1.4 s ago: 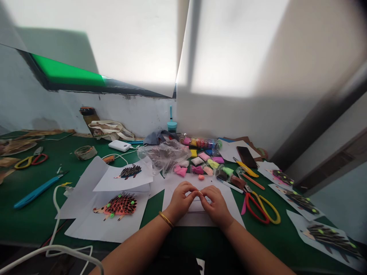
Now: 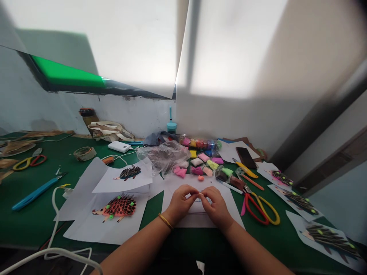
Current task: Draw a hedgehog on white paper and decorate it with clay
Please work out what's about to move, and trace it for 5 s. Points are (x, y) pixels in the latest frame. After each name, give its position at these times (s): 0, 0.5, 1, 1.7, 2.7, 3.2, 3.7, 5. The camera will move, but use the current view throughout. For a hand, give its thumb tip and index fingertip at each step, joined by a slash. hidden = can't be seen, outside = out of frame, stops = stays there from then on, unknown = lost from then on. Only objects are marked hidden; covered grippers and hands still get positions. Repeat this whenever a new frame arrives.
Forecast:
left hand: (199, 195)/(199, 195) (200, 194)/(199, 194) (199, 193)/(200, 192) (199, 194)/(198, 195) (197, 192)/(198, 192) (199, 195)/(198, 193) (199, 194)/(195, 188) (199, 195)/(197, 185)
right hand: (201, 195)/(200, 200) (199, 195)/(198, 199) (200, 196)/(198, 199) (199, 196)/(199, 201) (199, 196)/(200, 202) (199, 197)/(199, 201) (197, 198)/(197, 192) (197, 198)/(196, 195)

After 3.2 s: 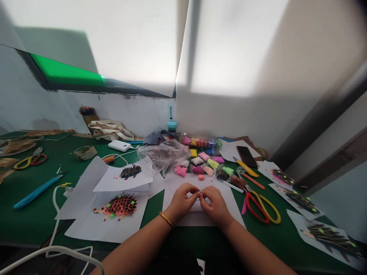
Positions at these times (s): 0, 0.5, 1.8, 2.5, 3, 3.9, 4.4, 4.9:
left hand: (199, 193)/(199, 192) (200, 193)/(196, 186) (200, 194)/(197, 184) (198, 191)/(197, 189) (200, 193)/(199, 191) (200, 193)/(199, 191) (200, 193)/(198, 188) (199, 192)/(198, 187)
right hand: (200, 195)/(200, 200) (198, 197)/(198, 191) (198, 197)/(197, 194) (199, 196)/(199, 194) (200, 195)/(200, 197) stops

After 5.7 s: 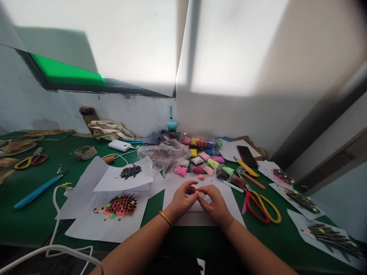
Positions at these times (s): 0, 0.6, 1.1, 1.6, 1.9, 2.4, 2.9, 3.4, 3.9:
left hand: (200, 194)/(198, 183) (198, 192)/(196, 183) (200, 193)/(199, 195) stops

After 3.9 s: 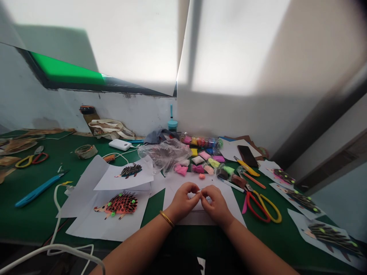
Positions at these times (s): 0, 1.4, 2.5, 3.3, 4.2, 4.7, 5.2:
small pale peach clay piece: (201, 192) (200, 193) (200, 192) (201, 192) (206, 187) (200, 200) (199, 198)
left hand: (200, 194)/(199, 194) (200, 193)/(199, 193) (201, 193)/(200, 193) (201, 193)/(200, 195) (198, 204)/(198, 201) (198, 219)/(197, 220) (200, 218)/(200, 212)
right hand: (202, 196)/(201, 198) (201, 196)/(200, 199) (203, 193)/(202, 197) (202, 193)/(202, 197) (209, 185)/(209, 189) (203, 197)/(203, 199) (202, 195)/(201, 198)

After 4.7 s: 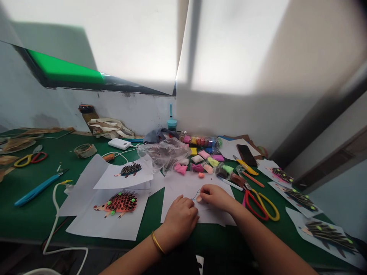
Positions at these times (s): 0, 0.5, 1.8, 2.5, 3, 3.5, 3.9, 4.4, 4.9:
left hand: (197, 217)/(196, 218) (199, 216)/(199, 210) (200, 217)/(202, 203) (201, 218)/(202, 199) stops

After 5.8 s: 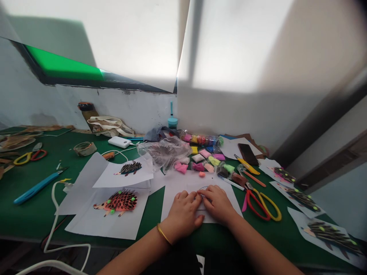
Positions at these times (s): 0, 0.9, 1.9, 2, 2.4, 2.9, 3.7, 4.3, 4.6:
right hand: (204, 198)/(197, 192) (206, 195)/(201, 190) (207, 196)/(199, 194) (206, 196)/(199, 195) (206, 196)/(199, 195) (205, 196)/(199, 196) (204, 196)/(201, 201) stops

